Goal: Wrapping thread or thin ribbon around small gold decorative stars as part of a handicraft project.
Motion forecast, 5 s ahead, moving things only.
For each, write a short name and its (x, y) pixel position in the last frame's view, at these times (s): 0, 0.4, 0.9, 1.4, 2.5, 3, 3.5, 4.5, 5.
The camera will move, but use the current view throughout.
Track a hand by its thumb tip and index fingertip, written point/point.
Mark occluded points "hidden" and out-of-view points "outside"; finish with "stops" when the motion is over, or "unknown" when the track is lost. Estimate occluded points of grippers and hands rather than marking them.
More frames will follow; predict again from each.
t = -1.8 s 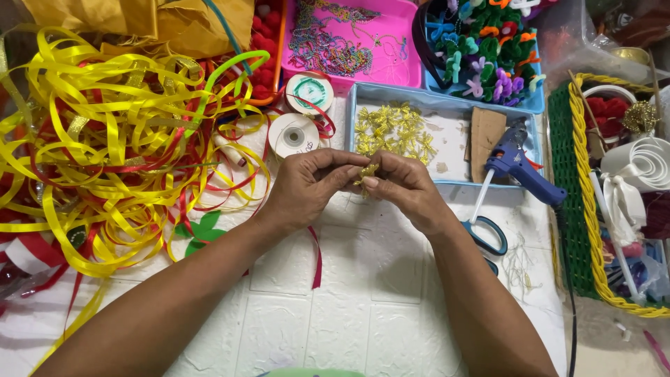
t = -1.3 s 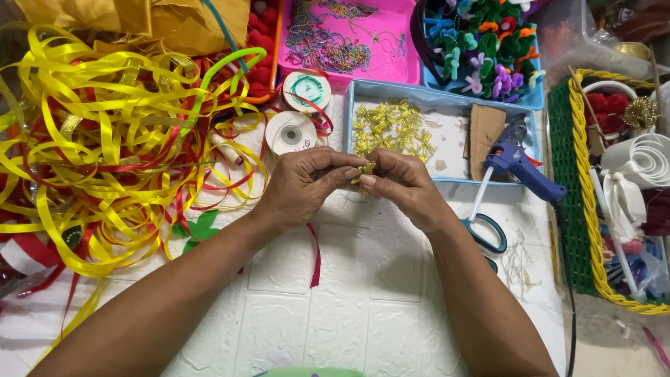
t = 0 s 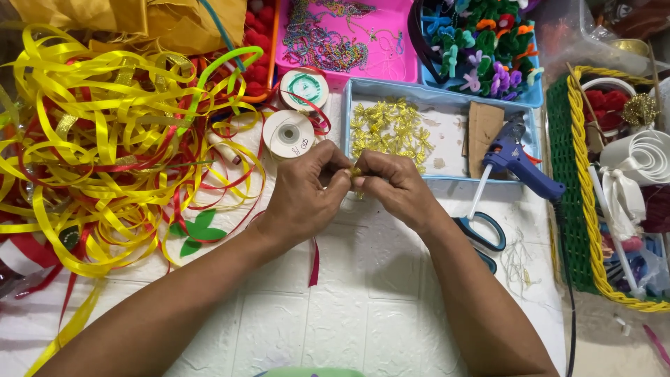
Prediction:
small gold ribbon bow ornament: (355, 174) (358, 161) (356, 165) (353, 155) (357, 159) (356, 163) (362, 184) (345, 180) (337, 185)
left hand: (345, 168)/(351, 167) (345, 160)/(354, 150) (347, 163)/(349, 163) (351, 161)/(353, 155) unknown
right hand: (352, 177)/(360, 187) (358, 170)/(359, 177) (362, 160)/(361, 169) (361, 160)/(358, 170) (360, 157)/(361, 169) (360, 157)/(361, 169) (370, 180)/(371, 189) (366, 173)/(358, 175) (359, 177)/(358, 189)

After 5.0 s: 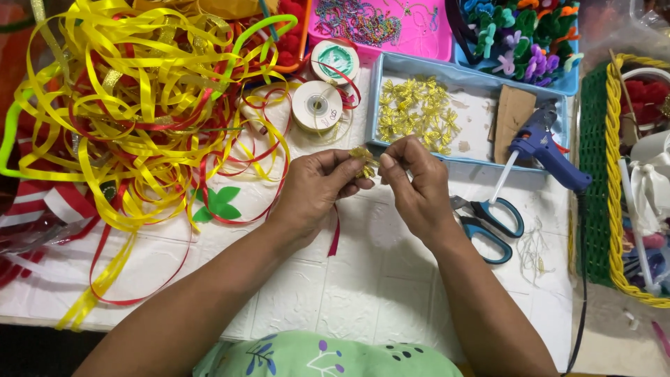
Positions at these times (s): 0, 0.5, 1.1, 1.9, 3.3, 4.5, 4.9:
small gold ribbon bow ornament: (363, 160) (356, 156) (364, 167) (368, 161) (374, 157) (368, 167) (378, 158)
left hand: (365, 158)/(369, 158) (358, 157)/(361, 156) (362, 171)/(364, 157) (356, 159)/(359, 150) (360, 171)/(364, 173) (354, 161)/(362, 177) (370, 178)/(368, 166)
right hand: (387, 153)/(384, 166) (368, 168)/(370, 169) (386, 158)/(374, 164) (369, 167)/(363, 171) (378, 160)/(376, 165) (367, 179)/(366, 186) (372, 171)/(368, 176)

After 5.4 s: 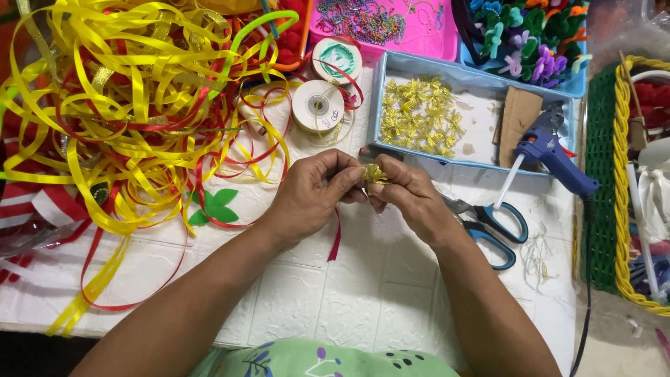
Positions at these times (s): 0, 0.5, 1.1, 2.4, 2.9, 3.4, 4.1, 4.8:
small gold ribbon bow ornament: (374, 175) (378, 167) (370, 173) (367, 170) (362, 165) (355, 168) (377, 158) (375, 149)
left hand: (363, 171)/(367, 173) (371, 177)/(369, 163) (367, 175)/(365, 159) (365, 173)/(364, 152) (355, 161)/(359, 150) (352, 157)/(357, 148) (376, 147)/(379, 136) (372, 135)/(371, 126)
right hand: (375, 184)/(365, 188) (374, 181)/(365, 181) (382, 167)/(374, 166) (384, 166)/(374, 164) (377, 168)/(367, 168) (366, 168)/(360, 176) (390, 151)/(385, 160) (377, 161)/(386, 150)

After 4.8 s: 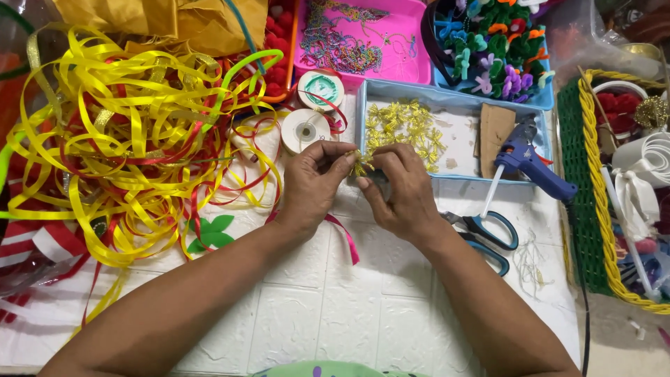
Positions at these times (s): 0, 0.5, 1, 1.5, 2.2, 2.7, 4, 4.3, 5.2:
small gold ribbon bow ornament: (360, 165) (367, 164) (369, 162) (376, 161) (373, 163) (372, 170) (374, 182) (375, 182) (371, 175)
left hand: (356, 153)/(355, 144) (362, 167)/(360, 146) (358, 169)/(357, 138) (364, 164)/(368, 170) (364, 165)/(369, 169) (368, 174)/(373, 171) (370, 187)/(375, 189) (372, 186)/(376, 185) (368, 173)/(373, 175)
right hand: (362, 176)/(370, 165) (380, 163)/(378, 170) (387, 163)/(377, 153) (388, 163)/(381, 170) (391, 158)/(380, 150) (391, 158)/(384, 159) (390, 161)/(373, 166) (387, 165)/(381, 173) (381, 169)/(382, 180)

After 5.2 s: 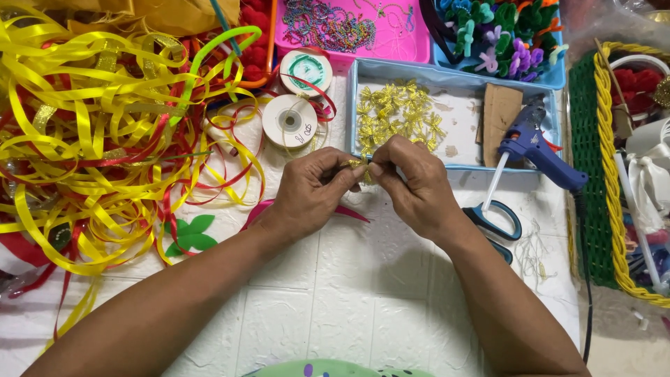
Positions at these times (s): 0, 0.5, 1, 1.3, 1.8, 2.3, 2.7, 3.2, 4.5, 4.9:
small gold ribbon bow ornament: (362, 170) (352, 155) (361, 158) (366, 174) stops
left hand: (360, 168)/(365, 169) (350, 153)/(353, 158) (356, 158)/(359, 164) (365, 182)/(367, 185) (362, 179)/(363, 182) (361, 179)/(361, 183) (362, 173)/(362, 179) (365, 179)/(365, 177) (366, 165)/(365, 169) (363, 164)/(364, 163)
right hand: (374, 163)/(375, 175) (384, 151)/(377, 161) (378, 159)/(376, 169) (381, 166)/(379, 176) (373, 166)/(366, 166) (367, 172)/(366, 167) (380, 162)/(377, 167) (372, 168)/(372, 170) (374, 164)/(375, 172) (378, 159)/(376, 169)

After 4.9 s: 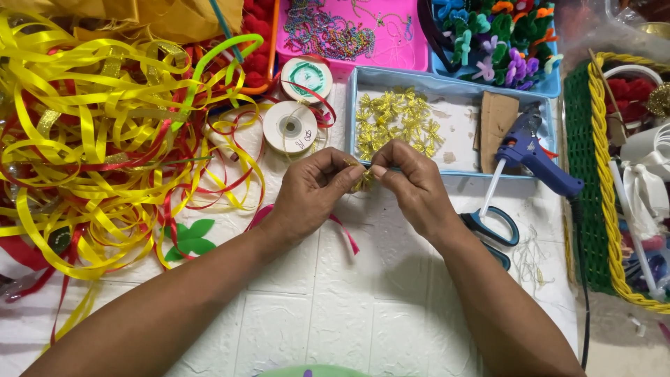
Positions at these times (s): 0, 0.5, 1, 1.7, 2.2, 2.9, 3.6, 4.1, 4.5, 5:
left hand: (361, 169)/(362, 168) (350, 162)/(353, 158) (353, 166)/(354, 155) (358, 176)/(353, 149) (356, 164)/(362, 148) (358, 164)/(362, 160) (358, 165)/(360, 165) (359, 170)/(364, 171) (353, 166)/(356, 159) (356, 172)/(356, 170)
right hand: (376, 164)/(374, 175) (386, 155)/(375, 161) (367, 168)/(367, 169) (374, 166)/(365, 153) (380, 164)/(375, 170) (380, 163)/(374, 171) (378, 162)/(372, 172) (384, 157)/(374, 164) (379, 160)/(371, 170) (370, 169)/(364, 174)

